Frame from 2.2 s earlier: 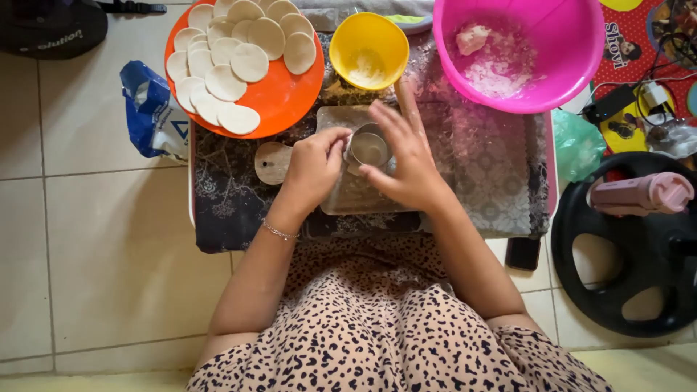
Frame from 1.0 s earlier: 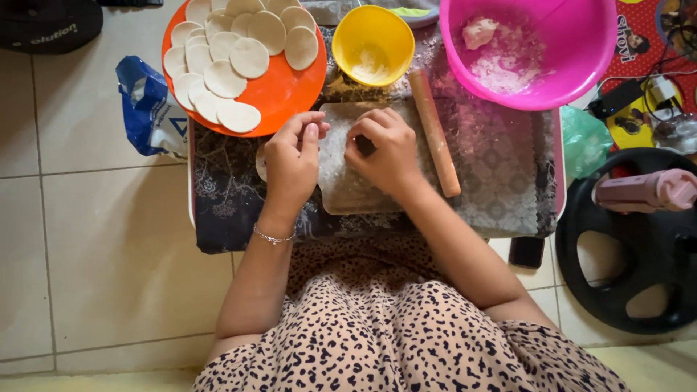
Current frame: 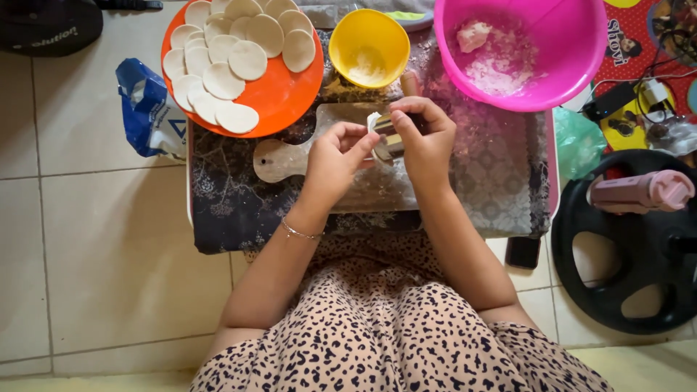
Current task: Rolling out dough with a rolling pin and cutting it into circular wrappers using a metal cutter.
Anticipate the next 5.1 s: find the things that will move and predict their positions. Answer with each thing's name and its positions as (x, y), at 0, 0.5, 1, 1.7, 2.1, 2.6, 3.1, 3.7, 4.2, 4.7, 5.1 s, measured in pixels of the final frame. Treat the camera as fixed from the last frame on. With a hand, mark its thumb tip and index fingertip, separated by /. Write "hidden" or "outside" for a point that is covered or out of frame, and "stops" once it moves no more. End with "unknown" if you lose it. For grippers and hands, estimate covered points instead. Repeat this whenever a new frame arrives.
round metal cutter: (394, 135) (399, 132) (399, 129) (390, 135) (475, 143) (485, 146) (482, 148) (490, 148) (489, 132) stops
round dough wrapper: hidden hidden hidden (355, 138) (333, 142) (268, 82) (275, 55) stops
ring of scrap dough: (374, 128) (368, 138) (322, 123) (322, 123) (322, 123) (322, 123) (322, 123) (322, 123) (326, 120) (385, 155) (392, 155)
left hand: (373, 135)/(366, 130) (354, 136)/(353, 137) (346, 123)/(372, 122) (339, 114)/(367, 119) (337, 133)/(338, 118) (258, 74)/(252, 67) (264, 42)/(266, 33) (288, 39)/(281, 39) (339, 149)/(344, 132) (377, 156)/(382, 142) (378, 171)/(379, 157)
right hand: (390, 115)/(394, 112) (413, 100)/(408, 97) (415, 104)/(409, 127) (374, 144)/(382, 142) (469, 144)/(466, 123) (499, 147)/(491, 134) (496, 150)/(488, 135) (474, 162)/(493, 152) (407, 163)/(428, 137) (461, 137)/(470, 132) (480, 53)/(461, 13)

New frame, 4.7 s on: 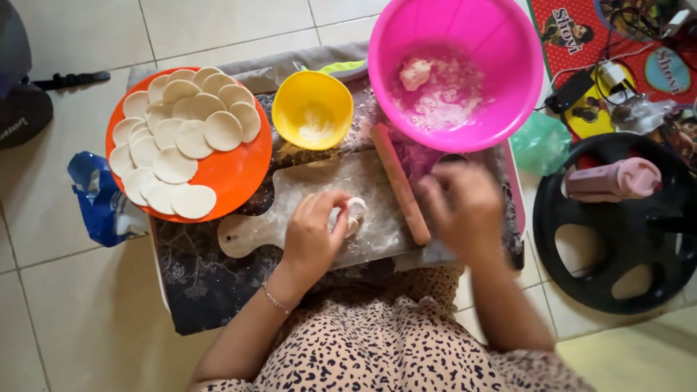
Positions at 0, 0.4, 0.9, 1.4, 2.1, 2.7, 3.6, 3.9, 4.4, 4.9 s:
rough lump of dough: (415, 74) (415, 69) (421, 73) (422, 70) (430, 88) (422, 91) (423, 114) stops
left hand: (348, 210)/(349, 197) (352, 225)/(349, 212) (349, 222)/(344, 209) (346, 223)/(340, 209) stops
right hand: (425, 179)/(433, 173) (431, 81)/(405, 47) (428, 81)/(413, 63) (422, 88)/(438, 76) (441, 100)/(431, 81) (431, 94)/(438, 93) (416, 104)/(428, 100) (411, 120)/(432, 113) (420, 101)/(421, 100) (421, 111)/(430, 110)

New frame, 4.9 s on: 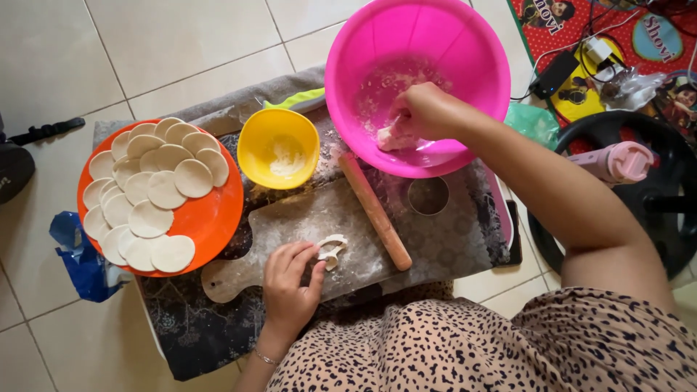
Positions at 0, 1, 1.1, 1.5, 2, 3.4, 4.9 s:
small dough ball: hidden (399, 112) (400, 114) (394, 121) (412, 105) (322, 235) hidden
rough lump of dough: (393, 138) (382, 126) (382, 128) (395, 136) (384, 133) stops
left hand: (323, 263)/(317, 248) (322, 261)/(317, 248) (323, 261)/(317, 248) (329, 259)/(319, 246) (330, 254)/(323, 243) (281, 250)/(284, 233) (239, 238)/(296, 221)
right hand: (394, 135)/(404, 133) (402, 102)/(396, 101) (404, 109)/(400, 106) (408, 124)/(405, 117) (411, 90)/(408, 88) (326, 233)/(324, 220) (289, 245)/(288, 240)

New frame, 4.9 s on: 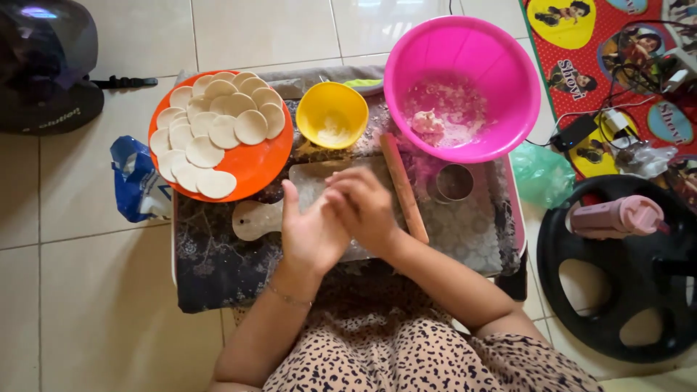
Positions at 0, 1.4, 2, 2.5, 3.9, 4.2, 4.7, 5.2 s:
wooden rolling pin: (404, 189) (404, 189) (415, 176) stops
left hand: (284, 182)/(334, 181) (295, 191)/(313, 191) stops
right hand: (328, 192)/(327, 191) (367, 178)/(366, 173) (377, 155)/(365, 175) (381, 152)/(386, 192) (356, 173)/(357, 181) (375, 164)/(381, 198) (368, 176)/(373, 163) (377, 163)/(383, 194)

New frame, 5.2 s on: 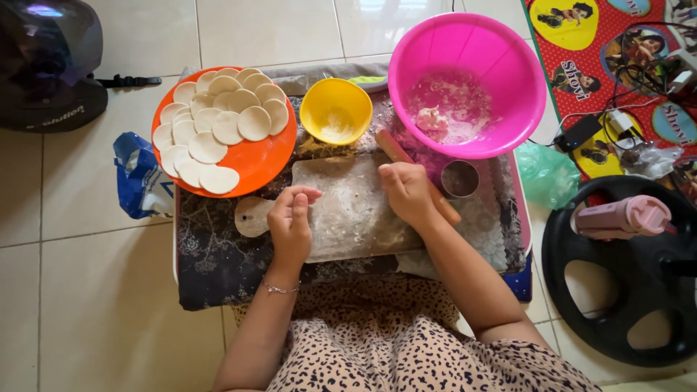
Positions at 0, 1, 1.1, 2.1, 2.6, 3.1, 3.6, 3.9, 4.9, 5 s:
small dough ball: hidden hidden hidden hidden hidden (387, 174) hidden hidden (406, 176) (404, 175)
left hand: (304, 193)/(321, 196) (303, 192)/(320, 195) (304, 192)/(320, 195) (307, 193)/(322, 195) (306, 193)/(322, 197) (307, 193)/(322, 197) (306, 193)/(321, 196) (306, 192)/(322, 195) (366, 228)/(343, 176) (375, 245)/(361, 198)
right hand: (382, 164)/(388, 195) (380, 164)/(384, 196) (369, 169)/(381, 194) (365, 175)/(355, 166) (382, 165)/(378, 172) (369, 177)/(371, 166) (420, 150)/(402, 192) (370, 170)/(366, 162) (416, 145)/(398, 186) (412, 143)/(395, 184)

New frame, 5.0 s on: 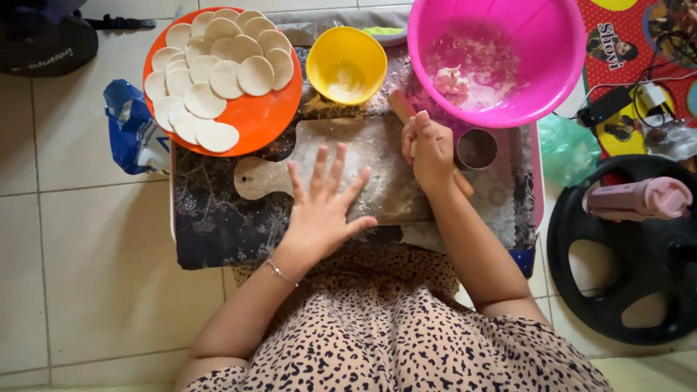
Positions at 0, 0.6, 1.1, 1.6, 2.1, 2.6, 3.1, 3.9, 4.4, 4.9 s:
round metal cutter: (477, 149) (477, 149) (477, 149) (477, 149) (474, 147) (511, 153) (372, 186) (368, 147) (356, 169) (351, 151)
small dough ball: (414, 148) (412, 149) (407, 150) (386, 167) (368, 182) (378, 163) (310, 178) hidden hidden hidden
wooden rolling pin: (431, 143) (431, 143) (431, 143) (431, 143) (426, 142) (411, 137) stops
left hand: (378, 220)/(365, 170) (374, 222)/(351, 185) (381, 218)/(353, 177) (379, 224)/(341, 171) (340, 168)/(328, 170) (378, 174)/(378, 161) (303, 168)/(318, 175) (360, 206)/(320, 156) (349, 224)/(322, 168) (349, 224)/(322, 168)
right hand: (427, 113)/(404, 157) (425, 115)/(402, 152) (412, 117)/(395, 152) (389, 142)/(387, 141) (454, 155)/(492, 139) (495, 165)/(536, 124) (364, 205)/(370, 163) (358, 173)/(362, 120) (365, 192)/(344, 149) (359, 170)/(338, 129)

